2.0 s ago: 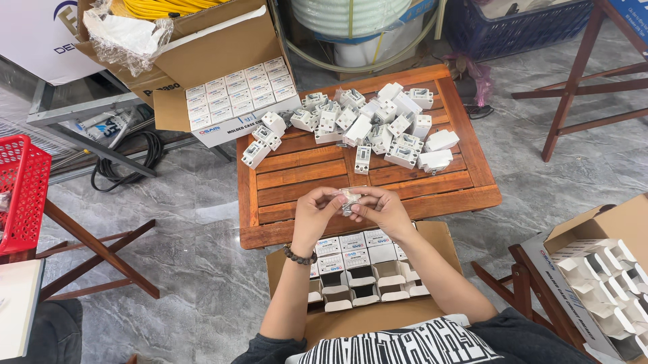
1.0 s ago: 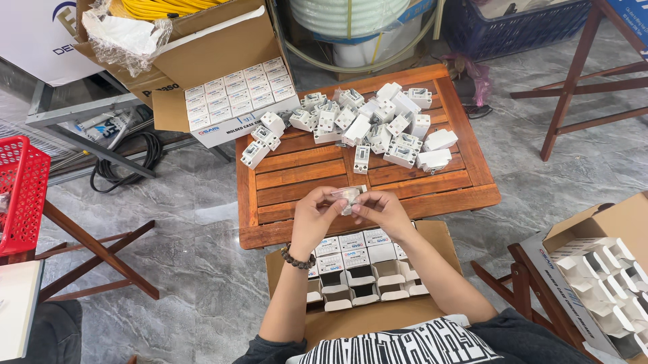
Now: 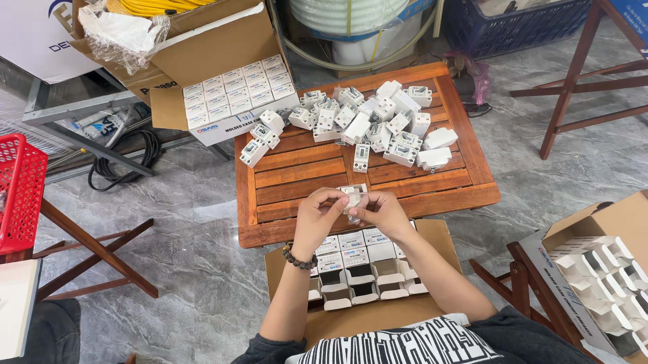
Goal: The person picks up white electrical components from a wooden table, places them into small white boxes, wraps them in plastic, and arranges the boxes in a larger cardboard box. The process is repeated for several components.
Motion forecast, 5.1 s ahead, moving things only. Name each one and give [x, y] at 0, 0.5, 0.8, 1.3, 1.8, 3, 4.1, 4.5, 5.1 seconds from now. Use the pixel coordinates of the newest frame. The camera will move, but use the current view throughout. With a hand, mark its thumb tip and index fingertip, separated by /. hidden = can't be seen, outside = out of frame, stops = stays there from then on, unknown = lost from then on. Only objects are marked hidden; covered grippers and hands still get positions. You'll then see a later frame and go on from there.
left hand: [347, 198]/[349, 197] [342, 195]/[343, 192] [334, 192]/[334, 186] [330, 196]/[340, 189] [341, 201]/[347, 188] [352, 203]/[352, 195] [347, 202]/[349, 195] [350, 202]/[350, 196] [348, 187]/[352, 183]
right hand: [348, 212]/[353, 213] [347, 207]/[347, 199] [350, 205]/[348, 199] [353, 213]/[353, 204] [357, 208]/[357, 202] [356, 203]/[358, 198] [358, 200]/[367, 196] stops

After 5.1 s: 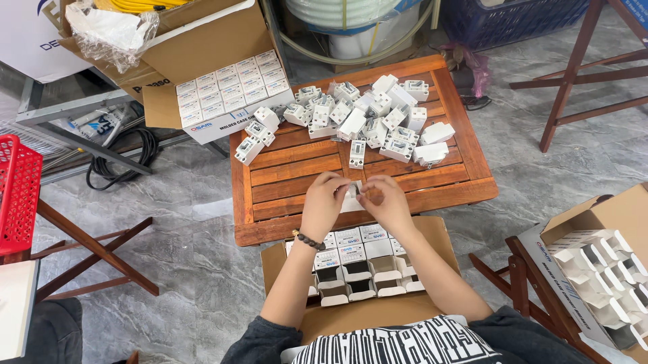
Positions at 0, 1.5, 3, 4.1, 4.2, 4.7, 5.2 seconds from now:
small white product box: [350, 197] [352, 196] [350, 194] [351, 196] [350, 199] [297, 252] [288, 320]
left hand: [345, 184]/[349, 180] [339, 196]/[342, 193] [340, 187]/[344, 183] [351, 205]/[350, 180] [345, 207]/[347, 184] [296, 263]/[286, 238] [288, 324]/[291, 294]
right hand: [358, 194]/[362, 190] [371, 195]/[360, 189] [357, 188]/[357, 178] [358, 184]/[356, 180] [355, 188]/[356, 182] [320, 310]/[304, 292] [327, 318]/[311, 297]

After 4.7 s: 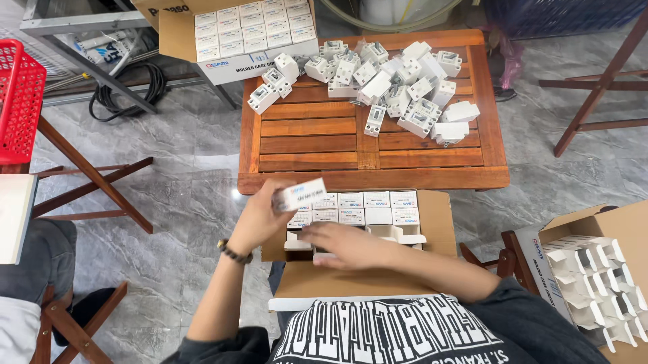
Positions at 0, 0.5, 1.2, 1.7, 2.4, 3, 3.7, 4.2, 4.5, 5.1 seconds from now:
small white product box: [302, 195] [274, 266] [291, 253] [300, 252] stops
small white product box: [298, 240] [298, 240] [298, 240] [299, 235] [366, 148] [373, 146] [375, 147] [377, 134] stops
white circuit breaker: [263, 98] [263, 98] [263, 98] [263, 98] [263, 98] [263, 98] [262, 101] [346, 104] [379, 142] [382, 151]
left hand: [297, 210]/[290, 184] [281, 265]/[287, 239] [291, 261]/[296, 240] [292, 243]/[294, 230] [361, 162]/[366, 146] [351, 127]/[344, 103] [270, 112]/[253, 108] [338, 120]/[323, 98] [371, 159]/[361, 134] [373, 167]/[366, 143]
right hand: [314, 257]/[300, 238] [317, 269]/[304, 248] [327, 262]/[320, 242] [327, 265]/[324, 245] [366, 165]/[369, 138] [382, 159]/[385, 136] [379, 161]/[387, 138] [379, 136]/[406, 97] [364, 162]/[399, 105] [395, 139]/[387, 136]

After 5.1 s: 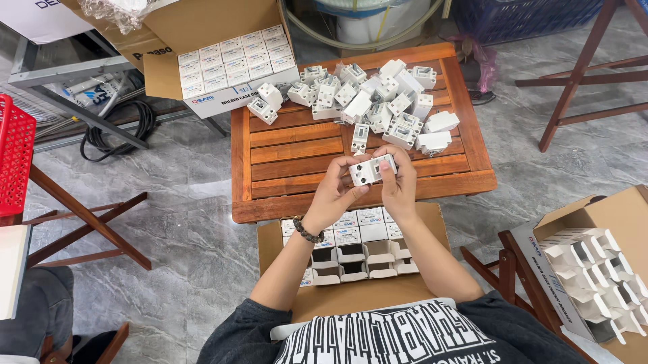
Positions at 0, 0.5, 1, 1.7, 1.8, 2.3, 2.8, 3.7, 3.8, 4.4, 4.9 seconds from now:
white circuit breaker: [373, 170] [367, 170] [351, 178] [369, 179] [369, 179] [368, 179] [346, 180] [366, 181] [366, 181] [349, 181] [355, 176]
left hand: [366, 186]/[356, 163] [358, 184]/[352, 162] [373, 186]/[344, 167] [345, 183]/[365, 170] [347, 184]/[366, 170] [352, 180]/[364, 170] [365, 183]/[339, 164] [350, 182]/[363, 171] [351, 181]/[362, 171] [365, 182]/[343, 169] [357, 188]/[351, 167]
right hand: [383, 159]/[375, 156] [388, 172]/[371, 155] [345, 206]/[358, 152] [354, 183]/[365, 162] [359, 179]/[367, 163] [387, 173]/[370, 167] [370, 200]/[352, 156] [361, 180]/[364, 169] [365, 178]/[365, 170] [375, 190]/[351, 162] [382, 183]/[361, 154]

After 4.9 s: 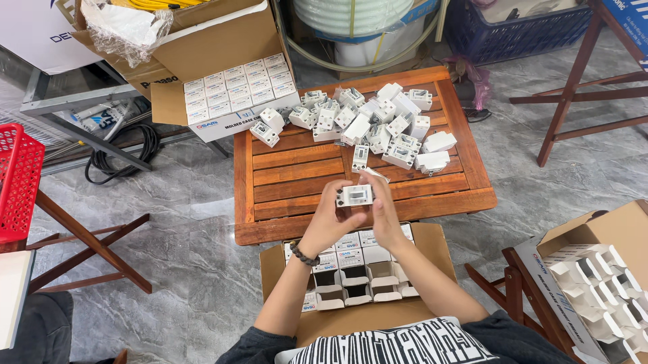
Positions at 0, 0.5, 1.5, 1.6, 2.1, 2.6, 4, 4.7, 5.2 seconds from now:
small white product box: [376, 177] [375, 183] [353, 213] [354, 213] [353, 215] [354, 212] [347, 209] stops
white circuit breaker: [354, 195] [347, 188] [345, 187] [348, 189] [348, 187] [350, 191] [339, 198] stops
left hand: [357, 206]/[351, 186] [344, 204]/[339, 180] [334, 194]/[333, 178] [337, 194]/[336, 179] [337, 188]/[340, 176] [340, 194]/[340, 178] [339, 206]/[341, 185] [340, 205]/[343, 193] [340, 205]/[341, 202]
right hand: [381, 201]/[360, 173] [373, 191]/[382, 165] [364, 223]/[351, 215] [365, 224]/[351, 217] [362, 224]/[348, 219] [357, 225]/[342, 216] [347, 230]/[348, 219] [348, 227]/[350, 198] [348, 229]/[351, 204]

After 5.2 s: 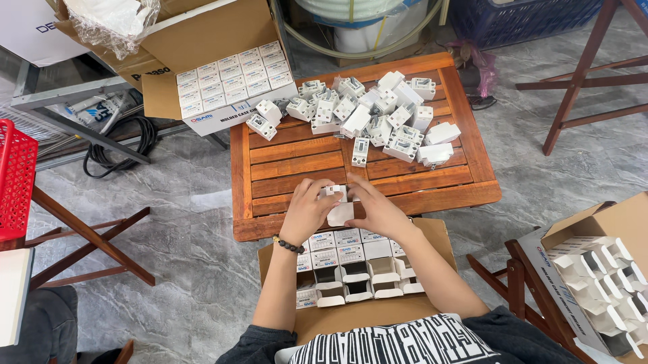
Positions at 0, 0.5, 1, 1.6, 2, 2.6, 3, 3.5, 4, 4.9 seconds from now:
white circuit breaker: [325, 126] [325, 126] [325, 126] [325, 126] [325, 126] [325, 126] [320, 134] [315, 145] stops
small clear plastic bag of screws: hidden hidden hidden hidden hidden hidden hidden [336, 145] [359, 167] [343, 192]
left hand: [338, 202]/[339, 198] [337, 201]/[338, 194] [343, 200]/[347, 195] [345, 202]/[345, 198] [345, 207]/[346, 198] [345, 206]/[348, 195] [346, 208]/[350, 196] [345, 206]/[351, 193] [333, 190]/[335, 171] [330, 185]/[337, 190]
right hand: [347, 226]/[350, 200] [349, 203]/[351, 181] [363, 185]/[368, 193] [353, 195]/[360, 186] [353, 183]/[357, 181] [334, 146]/[336, 145] [339, 148]/[334, 143] [335, 144]/[328, 141] [369, 153]/[361, 141] [350, 193]/[353, 178]

